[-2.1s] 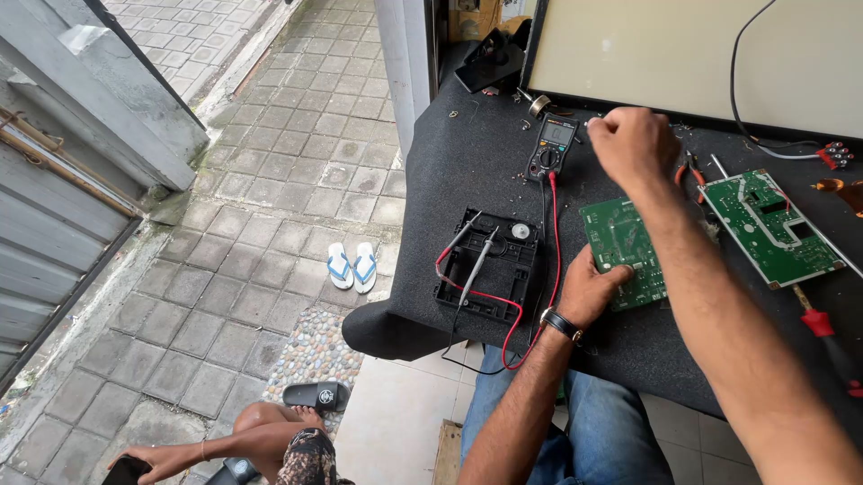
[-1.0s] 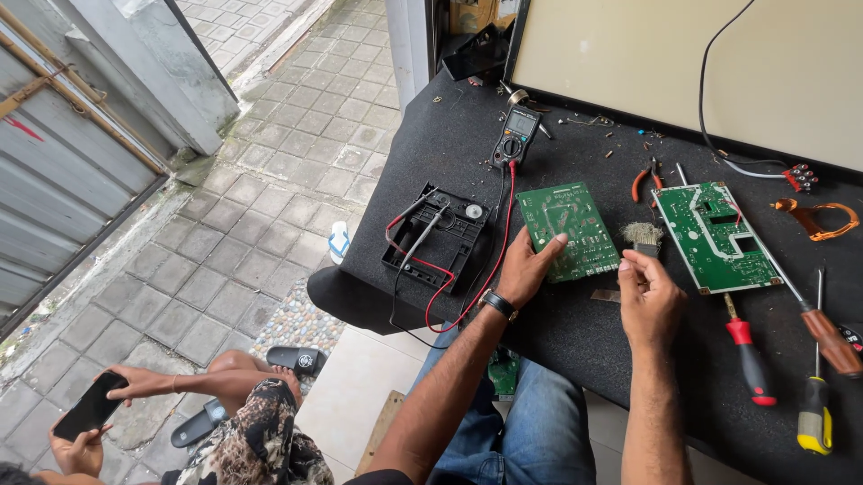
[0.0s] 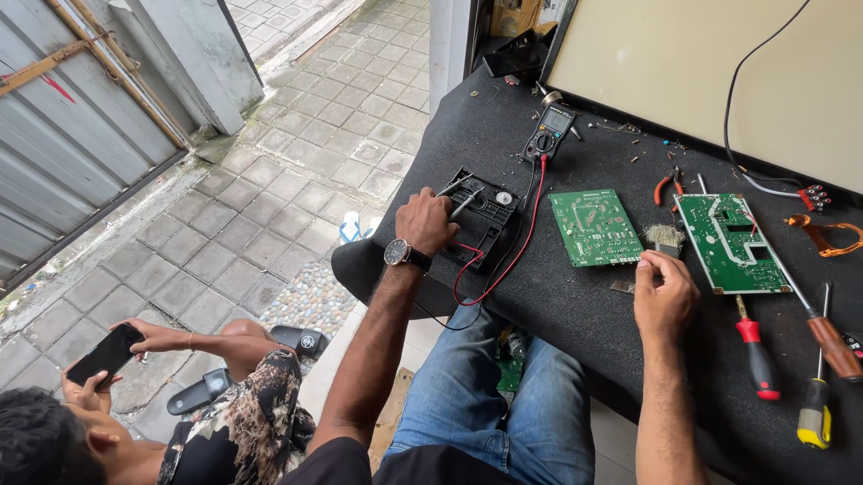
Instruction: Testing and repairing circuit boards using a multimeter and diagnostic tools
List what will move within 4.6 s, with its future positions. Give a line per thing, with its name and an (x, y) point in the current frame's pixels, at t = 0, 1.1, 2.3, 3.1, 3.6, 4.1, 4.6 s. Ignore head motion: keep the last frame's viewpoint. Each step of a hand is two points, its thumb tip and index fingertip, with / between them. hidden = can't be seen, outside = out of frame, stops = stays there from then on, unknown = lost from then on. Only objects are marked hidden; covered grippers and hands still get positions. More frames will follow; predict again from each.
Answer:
multimeter probe with red lead: (449, 190) (584, 289) (556, 257) stops
grey multimeter probe with black lead: (461, 206) (593, 288) (637, 278) (616, 288) stops
left hand: (455, 228)/(444, 218) (597, 327)/(575, 320) (578, 254)/(580, 244) (576, 256)/(577, 249) stops
right hand: (644, 263)/(642, 255) (593, 312)/(583, 284) (627, 270)/(625, 259) (604, 274)/(603, 266) stops

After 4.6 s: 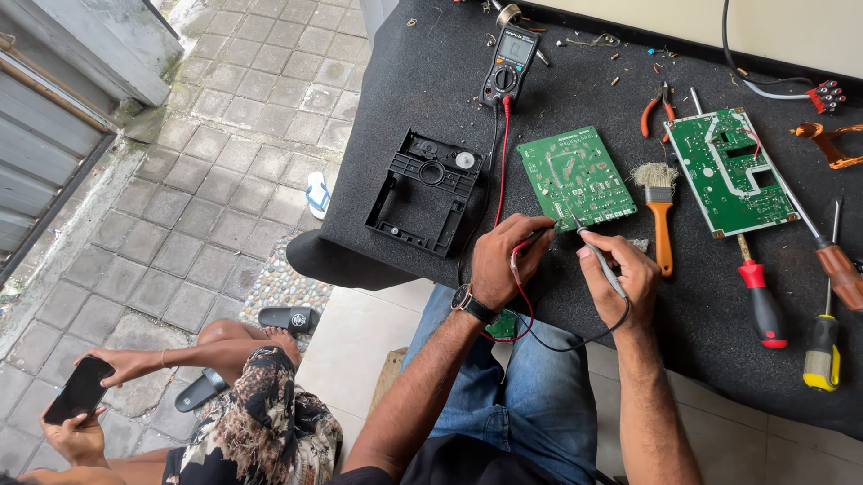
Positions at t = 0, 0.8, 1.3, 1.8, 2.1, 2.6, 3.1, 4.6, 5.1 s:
green circuit board with square silver heatsink: (577, 179) (577, 179) (577, 179) (607, 166) (578, 205) (570, 200) stops
multimeter probe with red lead: (531, 238) (530, 241) (516, 232) (500, 225) (495, 228) (503, 227) (520, 239) (503, 232) (513, 232)
grey multimeter probe with black lead: (600, 260) (604, 264) (589, 229) (646, 242) (656, 229) (674, 228) (661, 230) (652, 202) (601, 222)
left hand: (552, 235)/(554, 225) (552, 236)/(556, 226) (539, 222)/(540, 213) (521, 218)/(520, 209) (518, 216)/(516, 210) (527, 215)/(523, 209) (545, 232)/(546, 225) (525, 218)/(525, 211) (530, 219)/(529, 212)
right hand: (585, 246)/(581, 232) (584, 248)/(580, 237) (568, 241)/(580, 204) (625, 219)/(631, 210) (643, 211)/(650, 204) (664, 211)/(667, 187) (644, 218)/(647, 202) (624, 191)/(622, 194) (571, 214)/(574, 212)

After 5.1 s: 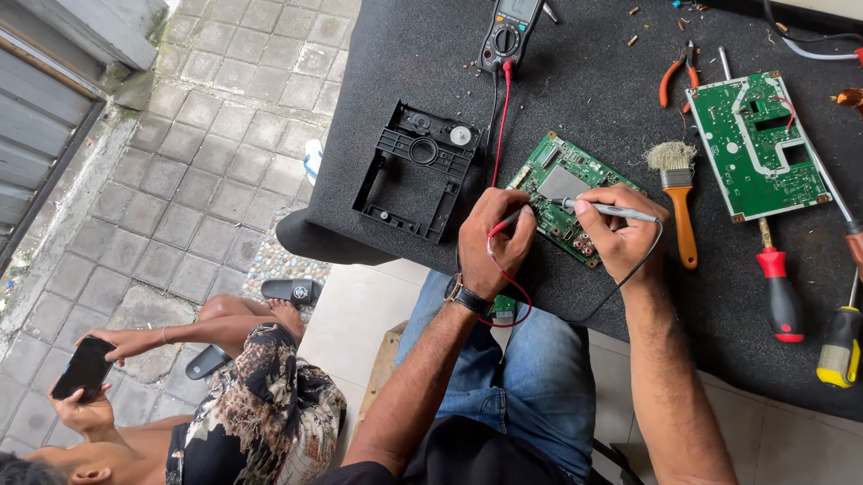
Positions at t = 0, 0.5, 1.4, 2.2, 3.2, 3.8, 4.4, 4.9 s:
green circuit board with white stripe and border: (757, 145) (757, 145) (757, 145) (757, 145) (757, 139) (809, 116) (779, 122) (723, 138)
grey multimeter probe with black lead: (608, 210) (603, 211) (604, 211) (649, 217) (750, 176) outside outside (828, 220)
right hand: (576, 200)/(579, 198) (575, 198)/(577, 198) (573, 199)/(577, 201) (615, 218)/(633, 188) (698, 193)/(760, 151) outside (858, 177)/outside (798, 186)/(807, 176)

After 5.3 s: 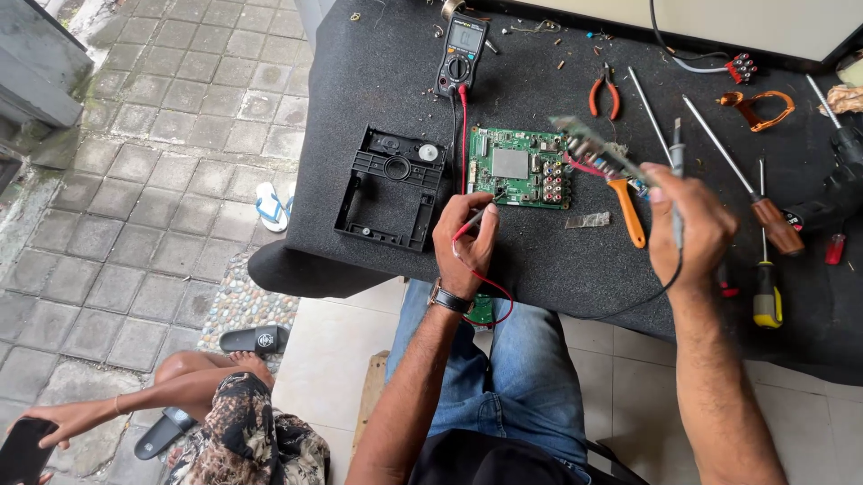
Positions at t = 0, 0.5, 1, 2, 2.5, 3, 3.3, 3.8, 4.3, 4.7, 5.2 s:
green circuit board with white stripe and border: (601, 151) (561, 216) stops
multimeter probe with red lead: (473, 221) (465, 219) (471, 220) (473, 224) (486, 249) (489, 249) (483, 231) (522, 194) (572, 211) (585, 223) (563, 229)
grey multimeter probe with black lead: (677, 182) (590, 265) (688, 238) (657, 253) (652, 272) (608, 245) (617, 227) (674, 217) (683, 228) (688, 232) (692, 230)
left hand: (491, 206)/(492, 201) (488, 202)/(486, 191) (493, 204)/(494, 195) (490, 213)/(496, 206) (505, 236)/(509, 231) (514, 232)/(514, 222) (508, 213)/(506, 202) (544, 183)/(545, 177) (596, 202)/(595, 191) (606, 213)/(608, 202) (589, 218)/(590, 208)
right hand: (657, 185)/(648, 173) (564, 271)/(563, 260) (702, 238)/(677, 218) (639, 245)/(645, 233) (629, 263)/(624, 258) (578, 237)/(579, 229) (595, 218)/(595, 207) (657, 205)/(657, 198) (661, 212)/(661, 208) (664, 218)/(662, 218) (671, 215)/(671, 213)

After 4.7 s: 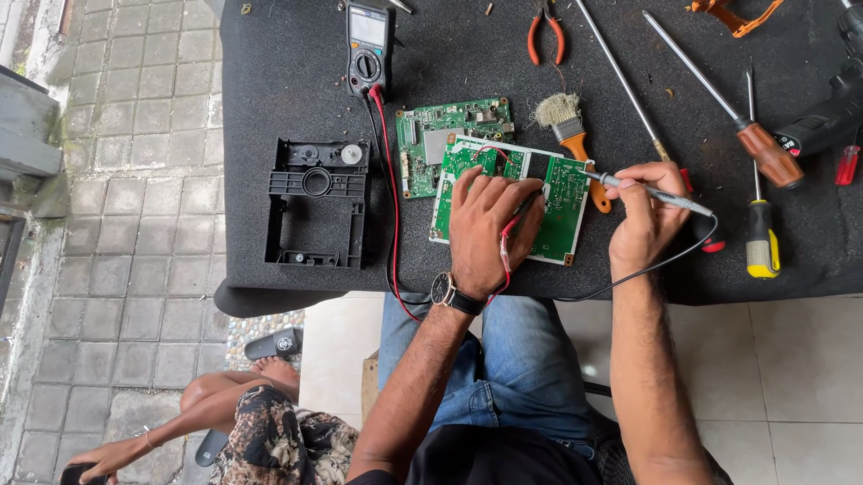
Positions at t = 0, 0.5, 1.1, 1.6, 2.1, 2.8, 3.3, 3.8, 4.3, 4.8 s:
multimeter probe with red lead: (520, 213) (496, 224) (393, 212) (391, 215) (397, 215) (397, 215) (400, 218) (435, 209) stops
grey multimeter probe with black lead: (651, 193) (656, 188) (652, 181) (589, 164) (513, 171) (529, 164) (525, 166) stops
left hand: (542, 197)/(541, 185) (523, 207)/(523, 195) (409, 195)/(411, 185) (407, 197)/(409, 187) (418, 195)/(412, 181) (416, 194)/(413, 179) (420, 195)/(416, 178) (452, 184)/(448, 166) (456, 183)/(457, 166) (451, 187)/(453, 173)
right hand: (622, 180)/(620, 180) (629, 175)/(629, 172) (634, 168)/(636, 155) (560, 155)/(556, 146) (485, 164)/(486, 155) (499, 154)/(506, 152) (495, 157)/(501, 154) (490, 161)/(496, 160) stops

